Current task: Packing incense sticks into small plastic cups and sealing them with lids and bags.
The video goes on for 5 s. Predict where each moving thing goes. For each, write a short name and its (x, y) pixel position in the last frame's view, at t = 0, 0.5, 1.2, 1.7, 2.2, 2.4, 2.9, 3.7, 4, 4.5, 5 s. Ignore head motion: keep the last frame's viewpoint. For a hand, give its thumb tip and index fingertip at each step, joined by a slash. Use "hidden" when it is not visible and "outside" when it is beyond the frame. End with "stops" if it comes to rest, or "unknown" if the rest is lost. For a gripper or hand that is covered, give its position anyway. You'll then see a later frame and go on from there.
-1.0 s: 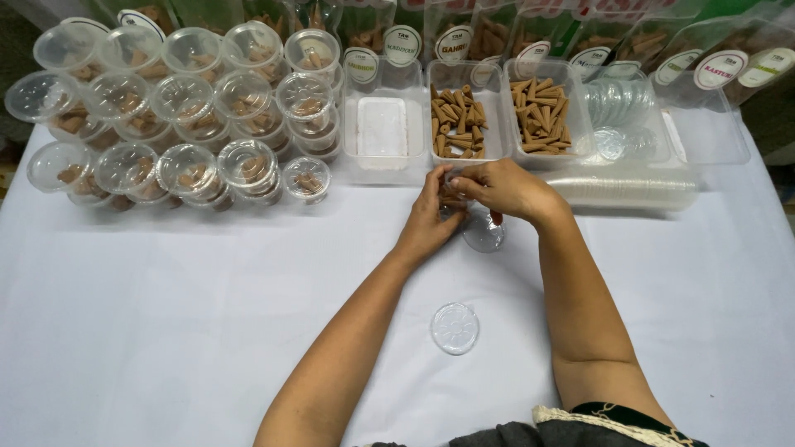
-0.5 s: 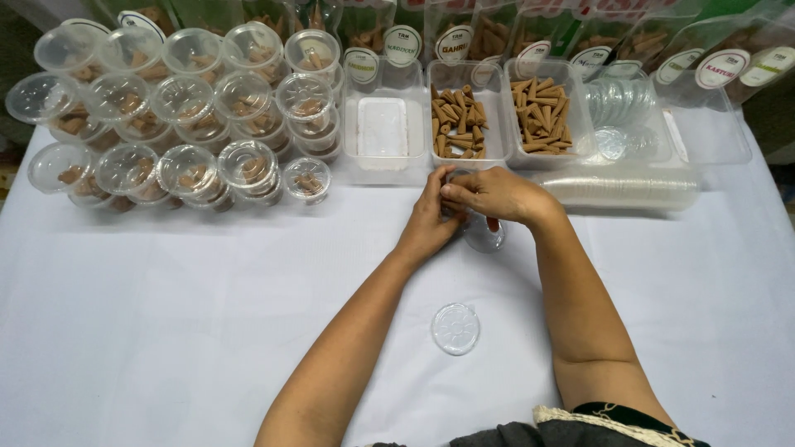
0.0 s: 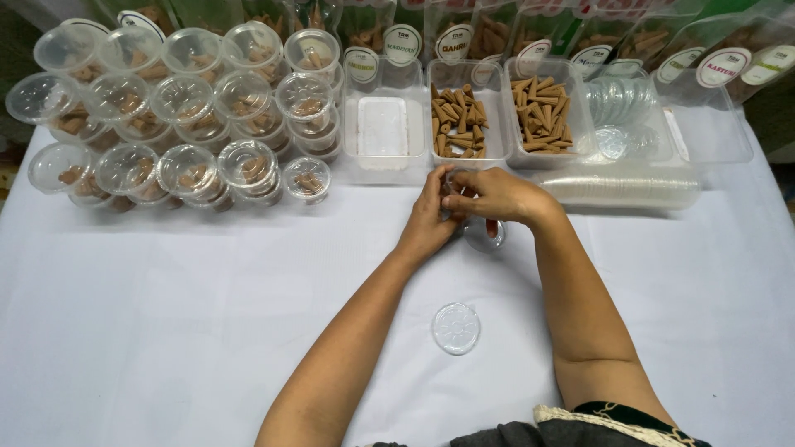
small clear plastic cup with incense cones: (453, 195) (454, 193) (454, 193) (453, 191) (451, 190) (451, 190) (453, 188) (453, 213) (446, 238) (437, 246) (448, 251)
clear round plastic lid: (484, 232) (484, 232) (484, 232) (484, 232) (484, 232) (484, 232) (484, 232) (484, 232) (483, 230) (480, 226) (501, 225)
brown incense cone: hidden hidden hidden hidden hidden hidden (453, 128) (457, 206) (447, 230) hidden hidden
left hand: (463, 216)/(454, 167) (469, 214)/(454, 162) (469, 218)/(455, 164) (469, 211)/(448, 165) (467, 212)/(446, 164) (468, 211)/(448, 163) (466, 211)/(448, 162) (468, 242)/(454, 190) (455, 265)/(446, 216) (449, 269)/(430, 222) (462, 271)/(440, 225)
right hand: (441, 203)/(456, 205) (456, 193)/(457, 191) (464, 181)/(454, 188) (463, 136)/(464, 144) (448, 130)/(444, 122) (442, 136)/(445, 127) (446, 135)/(447, 127) (466, 217)/(468, 211) (460, 243)/(457, 237) (477, 258)/(480, 232) (525, 235)/(514, 231)

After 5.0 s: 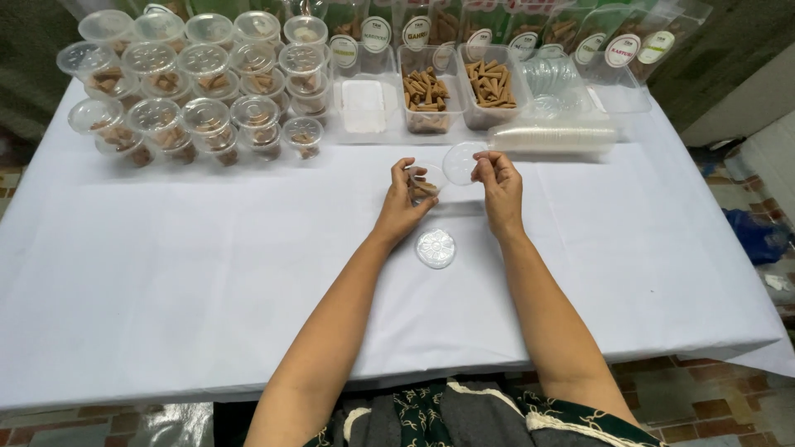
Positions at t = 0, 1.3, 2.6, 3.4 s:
clear round plastic lid: (465, 163) (430, 187) (433, 179) (429, 186)
left hand: (437, 202)/(415, 163) (424, 174)/(430, 176) (418, 171)/(419, 172) (434, 177)/(431, 173)
right hand: (483, 159)/(474, 158) (442, 177)/(437, 179) (447, 175)/(443, 160) (440, 181)/(446, 186)

